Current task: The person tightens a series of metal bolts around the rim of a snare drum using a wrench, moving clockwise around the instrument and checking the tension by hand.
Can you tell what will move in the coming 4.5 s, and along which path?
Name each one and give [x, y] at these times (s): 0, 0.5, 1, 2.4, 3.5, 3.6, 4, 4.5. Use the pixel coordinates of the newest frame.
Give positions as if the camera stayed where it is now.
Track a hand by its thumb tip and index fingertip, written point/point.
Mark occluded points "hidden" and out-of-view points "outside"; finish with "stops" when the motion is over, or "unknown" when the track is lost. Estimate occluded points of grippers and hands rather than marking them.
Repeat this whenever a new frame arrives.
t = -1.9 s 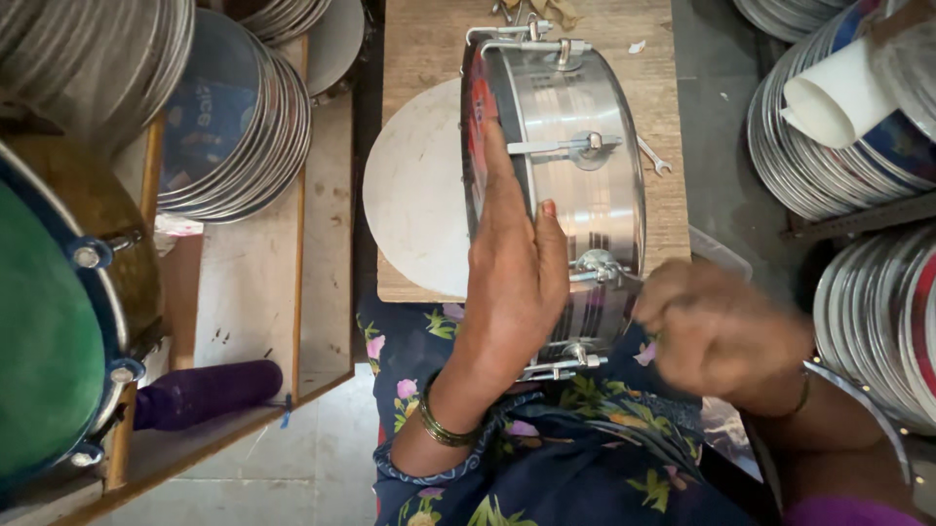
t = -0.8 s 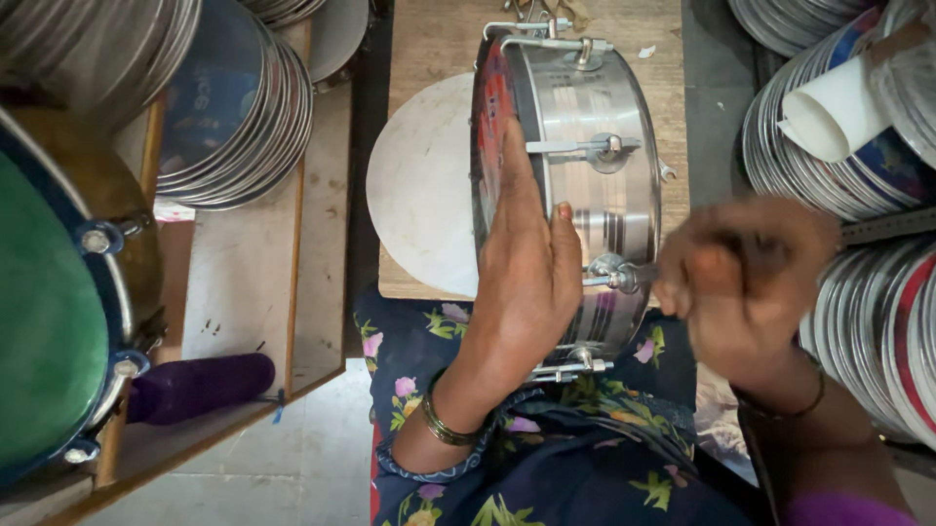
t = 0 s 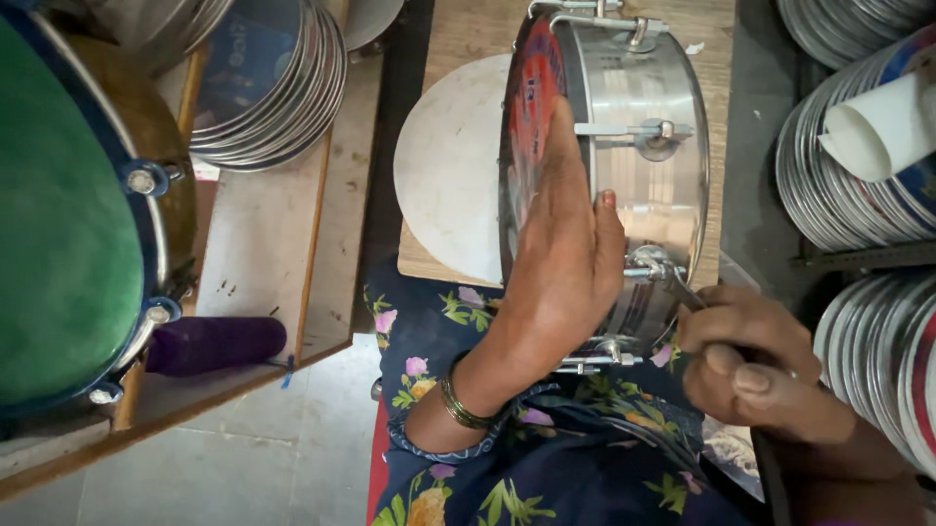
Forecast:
steel snare drum with red printed head: [605, 184] [603, 189] [612, 188] [601, 224] [605, 221] [601, 218] [605, 221] [610, 226]
large steel wrench: [725, 330] [745, 226] [730, 342] [767, 295] [741, 294] [742, 228] [797, 235] [713, 176]
left hand: [607, 193]/[553, 116] [610, 200]/[556, 113] [608, 204]/[552, 126] [575, 282]/[526, 202] [580, 316]/[535, 237] [579, 310]/[533, 234] [576, 308]/[527, 232] [584, 310]/[535, 233]
right hand: [715, 351]/[690, 340] [751, 203]/[777, 148] [701, 369]/[754, 388] [845, 344]/[780, 327] [738, 298]/[746, 304] [731, 202]/[746, 206] [867, 212]/[881, 178] [733, 116]/[721, 85]

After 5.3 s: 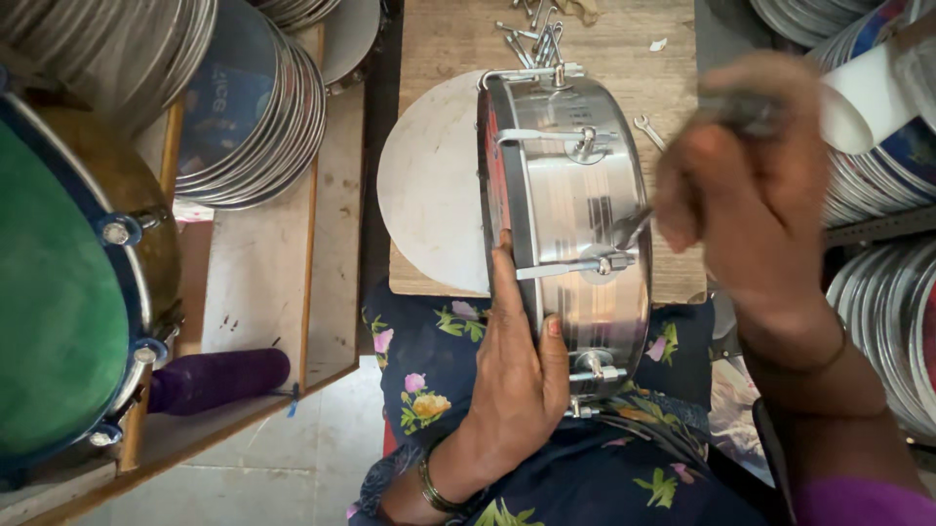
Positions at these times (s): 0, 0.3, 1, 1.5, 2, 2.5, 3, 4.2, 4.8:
large steel wrench: [687, 168] [680, 284] [700, 285] [675, 204] [700, 265] [662, 198] [688, 295] [710, 278] [714, 225]
left hand: [550, 321]/[492, 253] [550, 323]/[490, 254] [551, 322]/[498, 253] [559, 326]/[509, 256] [551, 324]/[496, 254] [559, 325]/[506, 254] [553, 328]/[494, 257] [562, 330]/[508, 260] [563, 329]/[513, 256]
right hand: [706, 135]/[704, 92] [752, 318]/[741, 273] [702, 262]/[729, 225] [684, 152]/[682, 126] [714, 242]/[744, 219] [657, 145]/[655, 121] [664, 330]/[675, 322] [704, 253]/[733, 229] [735, 174]/[739, 140]

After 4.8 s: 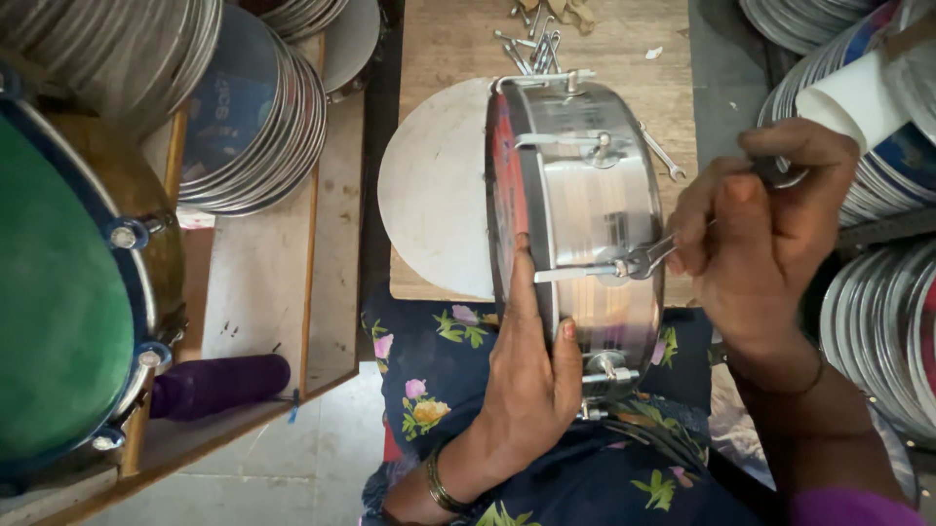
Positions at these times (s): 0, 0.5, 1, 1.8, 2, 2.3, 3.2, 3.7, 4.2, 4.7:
steel snare drum with red printed head: [575, 241] [571, 234] [566, 230] [567, 233] [566, 232] [567, 239] [571, 230] [566, 245] [565, 225] [570, 235]
large steel wrench: [714, 219] [733, 256] [722, 359] [714, 285] [694, 221] [691, 206] [682, 197] [725, 265] [693, 238] [673, 182]
left hand: [564, 324]/[513, 253] [559, 327]/[508, 256] [570, 330]/[501, 256] [570, 331]/[517, 259] [565, 329]/[514, 255] [561, 321]/[505, 249] [562, 319]/[511, 248] [556, 311]/[500, 239] stops
right hand: [734, 168]/[737, 135] [763, 262]/[763, 213] [733, 406]/[685, 356] [719, 300]/[701, 259] [703, 192]/[717, 148] [705, 162]/[723, 100] [683, 147]/[687, 92] [717, 271]/[756, 238] [693, 216]/[728, 177] [680, 139]/[686, 80]

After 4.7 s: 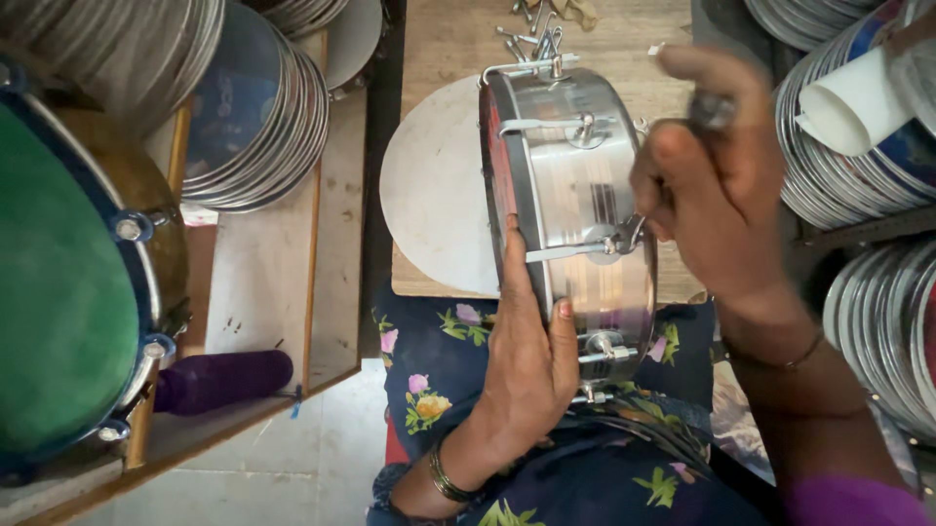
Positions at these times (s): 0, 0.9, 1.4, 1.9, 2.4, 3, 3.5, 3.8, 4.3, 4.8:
steel snare drum with red printed head: [570, 229] [569, 218] [569, 234] [561, 220] stops
large steel wrench: [670, 175] [700, 242] [769, 283] [695, 396] [699, 406] [693, 318] [699, 406] [675, 328] [707, 399] [698, 363]
left hand: [560, 303]/[509, 232] [559, 317]/[509, 251] [554, 299]/[498, 230] [563, 300]/[507, 233] [562, 309]/[509, 246] [568, 311]/[512, 250] [565, 317]/[509, 254] [568, 319]/[511, 256] [562, 309]/[509, 246] [566, 320]/[509, 254]
right hand: [676, 133]/[681, 75] [699, 213]/[743, 190] [737, 284]/[805, 272] [690, 419]/[674, 406] [704, 421]/[685, 397] [706, 318]/[733, 265] [692, 435]/[668, 402] [675, 322]/[693, 269] [722, 441]/[674, 389] [682, 335]/[690, 335]

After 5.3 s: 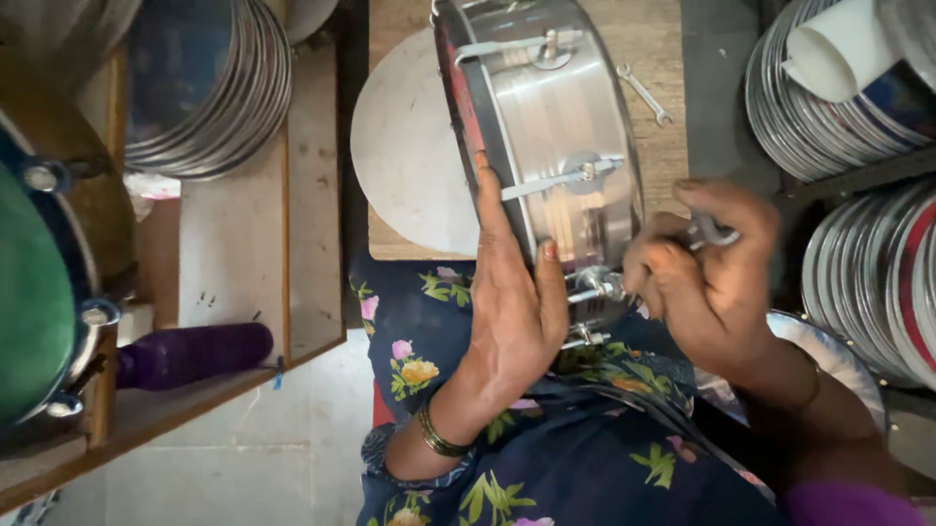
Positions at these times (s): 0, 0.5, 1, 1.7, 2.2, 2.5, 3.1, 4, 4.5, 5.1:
steel snare drum with red printed head: [544, 158] [549, 182] [537, 170] [543, 190] [548, 171] [543, 176] [514, 197] [524, 167] [538, 162] [532, 155]
large steel wrench: [665, 257] [791, 198] [647, 136] [650, 136] [648, 136] [647, 137] [645, 137] [702, 293] [684, 310] [697, 308]
left hand: [543, 245]/[478, 172] [521, 224]/[459, 143] [461, 151]/[459, 131] [466, 168]/[460, 126] [505, 161]/[469, 90] [513, 184]/[467, 89] [500, 221]/[436, 134] [512, 216]/[440, 144] [530, 219]/[476, 134] [515, 215]/[459, 139]
right hand: [659, 252]/[691, 196] [831, 172]/[907, 92] [649, 121]/[637, 127] [635, 127]/[620, 139] [591, 175]/[579, 184] [606, 135]/[600, 144] [643, 114]/[629, 118] [717, 287]/[769, 274] [679, 294]/[726, 260] [700, 308]/[669, 276]

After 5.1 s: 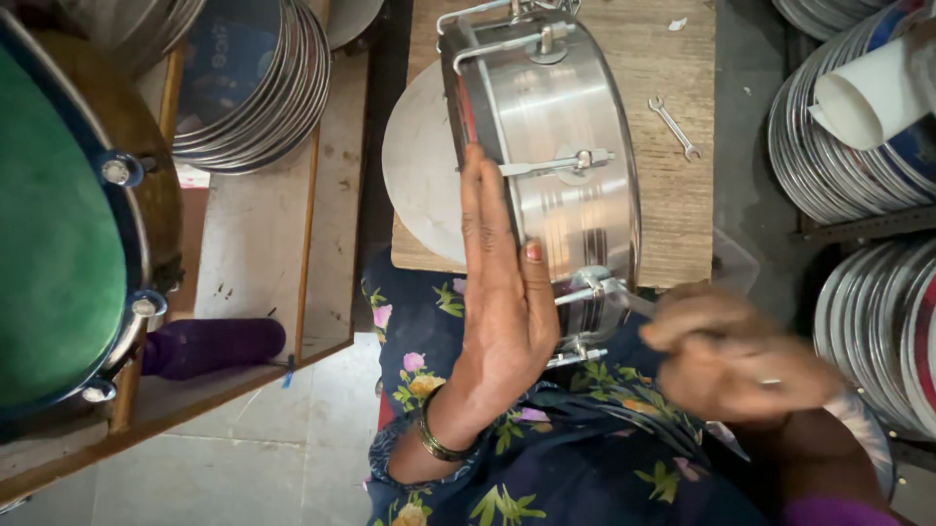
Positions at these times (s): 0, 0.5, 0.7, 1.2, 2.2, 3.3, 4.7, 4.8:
steel snare drum with red printed head: [547, 184] [539, 184] [525, 184] [533, 175] [561, 182] [523, 168] [549, 176] [548, 178]
large steel wrench: [690, 336] [657, 225] [717, 266] [658, 329] [650, 216] [669, 264] [659, 287] [661, 286]
left hand: [527, 237]/[482, 165] [526, 248]/[478, 174] [504, 241]/[455, 167] [512, 243]/[460, 174] [578, 306]/[517, 206] [524, 292]/[455, 245] [530, 286]/[493, 254] [537, 288]/[493, 245]
right hand: [693, 337]/[666, 304] [647, 193]/[653, 152] [718, 239]/[768, 201] [653, 357]/[651, 351] [649, 190]/[634, 157] [644, 238]/[640, 232] [626, 262]/[632, 248] [627, 259]/[635, 244]

